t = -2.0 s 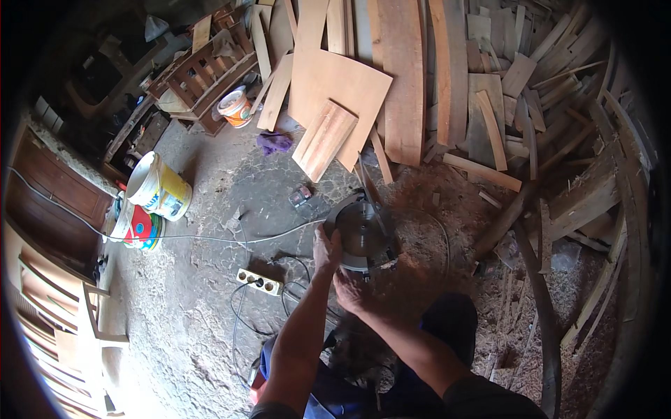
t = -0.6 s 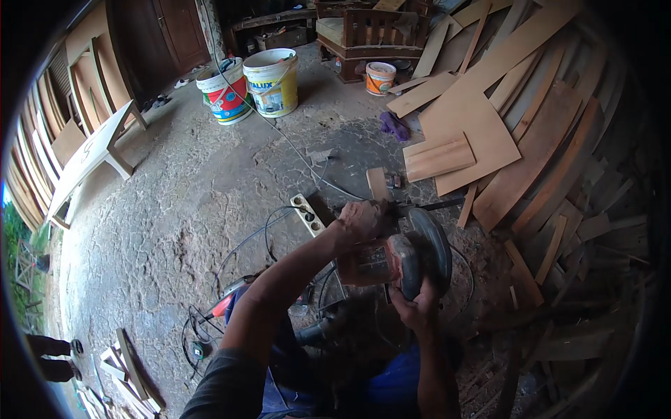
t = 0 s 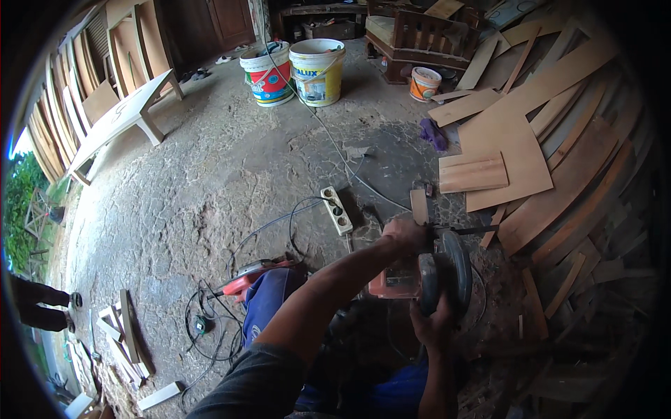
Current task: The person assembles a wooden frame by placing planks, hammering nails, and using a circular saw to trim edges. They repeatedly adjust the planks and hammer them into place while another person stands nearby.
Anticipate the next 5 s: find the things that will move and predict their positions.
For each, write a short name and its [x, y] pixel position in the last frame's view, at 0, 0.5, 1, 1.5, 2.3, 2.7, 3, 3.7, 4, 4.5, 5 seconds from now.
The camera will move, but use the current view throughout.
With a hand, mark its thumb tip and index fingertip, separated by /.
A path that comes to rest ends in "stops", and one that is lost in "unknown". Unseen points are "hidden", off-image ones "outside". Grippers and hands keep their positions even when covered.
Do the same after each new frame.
orange circular saw: [428, 272] [432, 280] [415, 264] [433, 267] [451, 269] [453, 272] [449, 274] [498, 291] [507, 291] [502, 289] [492, 285]
wooden saw fence with metal bar: [430, 230] [429, 239] [431, 232] [448, 228] [433, 232] [436, 229] [427, 233] [395, 222] [430, 262] [434, 274] [434, 274]
black power plug with cord: hidden hidden hidden hidden hidden hidden hidden hidden hidden [392, 226] [361, 208]
left hand: [420, 236]/[414, 238] [430, 242]/[426, 235] [412, 226]/[409, 212] [392, 206]/[386, 207] [436, 269]/[440, 250] [444, 286]/[453, 255] [424, 266]/[435, 251] [392, 220]/[392, 221] [434, 264]/[428, 268] [405, 228]/[407, 227] [379, 212]/[372, 214]
right hand: [414, 301]/[433, 274] [424, 303]/[437, 285] [411, 294]/[428, 268] [418, 297]/[432, 271] [455, 299]/[463, 284] [463, 298]/[470, 283] [457, 300]/[466, 282] [496, 299]/[513, 285] [504, 306]/[525, 291] [499, 306]/[522, 290] [491, 304]/[513, 287]

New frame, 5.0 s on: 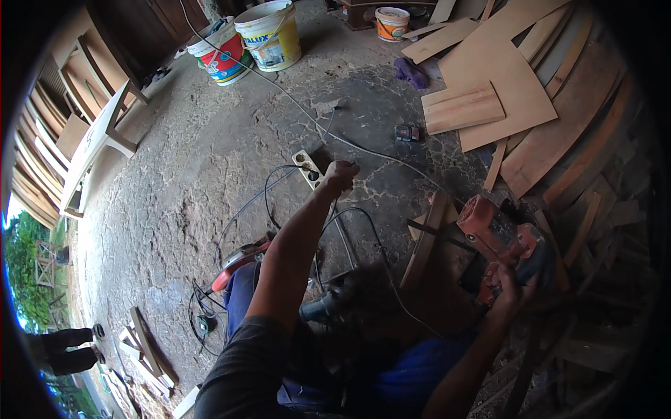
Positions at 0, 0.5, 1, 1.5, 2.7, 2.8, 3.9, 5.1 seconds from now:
orange circular saw: [505, 245] [488, 235] [484, 234] [483, 233] [486, 226] [486, 226] hidden hidden
black power plug with cord: [346, 168] [312, 162] [311, 177] [313, 178] [317, 174] [319, 172] hidden hidden
left hand: [365, 168]/[360, 172] [311, 163]/[314, 164] [314, 187]/[315, 182] [314, 181]/[310, 179] [322, 179]/[317, 170] [329, 176]/[324, 164] outside unknown
right hand: [506, 269]/[532, 246] [489, 256]/[507, 234] [486, 256]/[507, 231] [485, 257]/[505, 230] [459, 256]/[487, 230] [456, 259]/[489, 231] unknown

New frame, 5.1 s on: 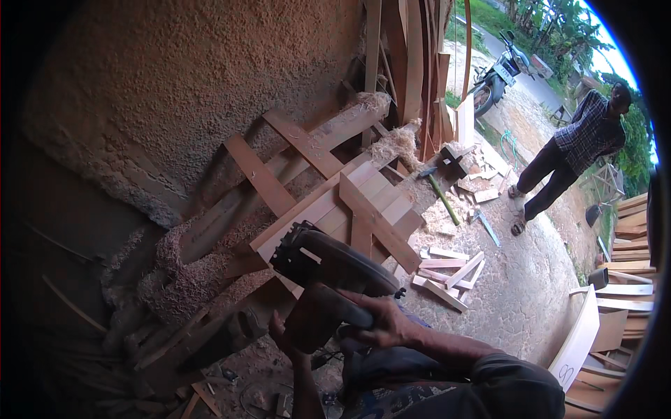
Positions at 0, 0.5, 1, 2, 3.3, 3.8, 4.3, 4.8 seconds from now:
orange circular saw: [330, 288] [462, 249] [477, 252] [432, 250] [428, 244] [426, 241] [421, 240] [415, 229]
left hand: [295, 321]/[276, 314] [362, 245]/[339, 220] [357, 246]/[335, 221] [362, 244]/[347, 214] [351, 225]/[342, 209] stops
right hand: [352, 331]/[339, 291] [466, 280]/[468, 250] [478, 281]/[483, 258] [440, 274]/[437, 252] [441, 267]/[439, 256] [439, 264]/[436, 253] [438, 265]/[436, 254] [433, 250]/[426, 239]

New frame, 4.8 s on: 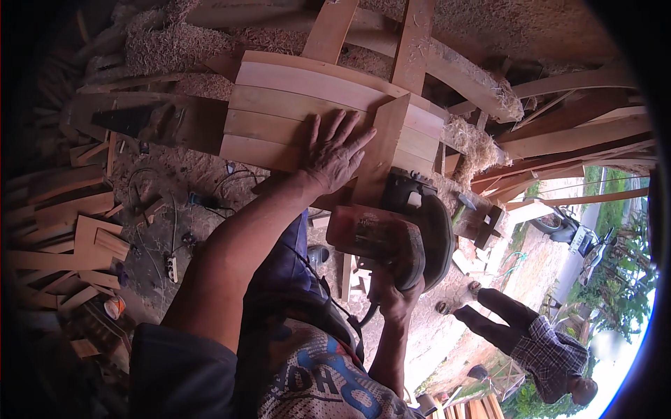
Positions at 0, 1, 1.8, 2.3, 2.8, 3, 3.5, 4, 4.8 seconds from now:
orange circular saw: [396, 233] [405, 202] [416, 171] [422, 152] [426, 136] [428, 133] [432, 120] [449, 80] [435, 318]
cross-shaped wooden cutting guide: [380, 155] [381, 149] [383, 135] [367, 195] [367, 190] [369, 182] [370, 177] [373, 162] [360, 165]
left hand: [360, 152]/[373, 129] [359, 162]/[370, 133] [354, 170]/[369, 138] [373, 164]/[379, 140] [358, 161]/[376, 135] [357, 163]/[381, 131] [356, 171]/[373, 136] [358, 167]/[368, 138] [344, 149]/[359, 118]
right hand: [382, 269]/[392, 253] [394, 238]/[397, 238] [402, 207]/[410, 190] [408, 186]/[415, 174] [418, 164]/[424, 153] [418, 160]/[425, 152] [422, 142]/[429, 124] [440, 93]/[445, 77] [414, 336]/[426, 328]

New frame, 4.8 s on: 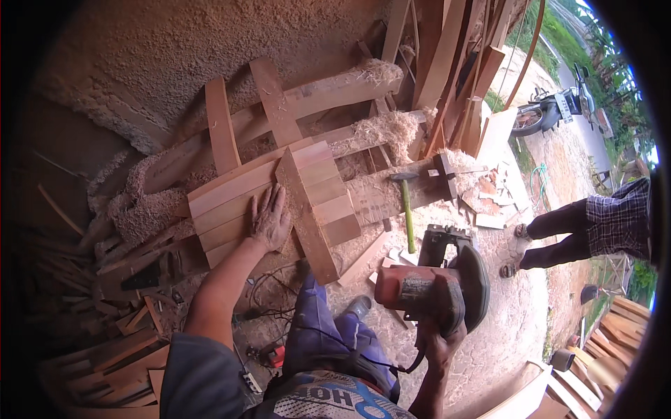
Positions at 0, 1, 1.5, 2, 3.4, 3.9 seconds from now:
orange circular saw: [438, 287] [413, 354] [398, 349] [390, 347] hidden hidden
cross-shaped wooden cutting guide: [304, 218] [257, 191] hidden hidden [251, 265] [170, 283]
left hand: [286, 216]/[279, 188] [252, 195]/[258, 172] [281, 194]/[285, 171] [283, 199]/[280, 172] [235, 275]/[241, 273] [177, 293]/[179, 297]
right hand: [428, 315]/[438, 302] [393, 341]/[404, 337] [381, 340]/[388, 336] [375, 336]/[382, 334] [321, 291]/[314, 269] [290, 280]/[295, 262]

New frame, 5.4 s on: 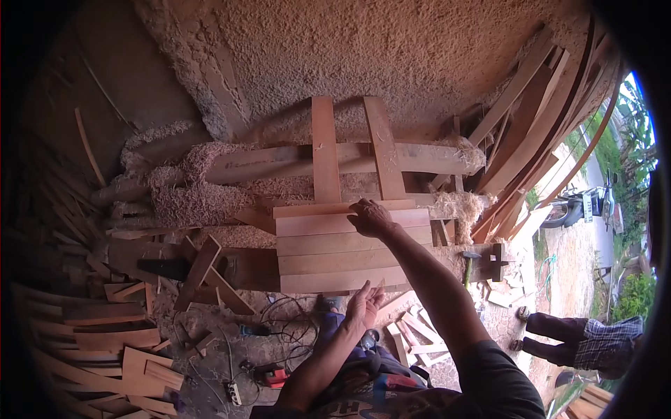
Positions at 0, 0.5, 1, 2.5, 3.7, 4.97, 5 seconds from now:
panel of wooden planks: [352, 251] [350, 252] [351, 262] [397, 258] [387, 268] [376, 263] [374, 264]
left hand: [367, 282]/[373, 282] [369, 283]/[370, 278] [370, 293]/[372, 288] [348, 283]/[360, 268] [390, 244]/[373, 248] [385, 246]/[379, 229] [387, 246]/[381, 230]
right hand: [348, 218]/[351, 210] [341, 225]/[350, 213] [340, 237]/[350, 223] [420, 281]/[430, 263] [387, 292]/[386, 292] [377, 290]/[374, 283] [377, 290]/[374, 284]

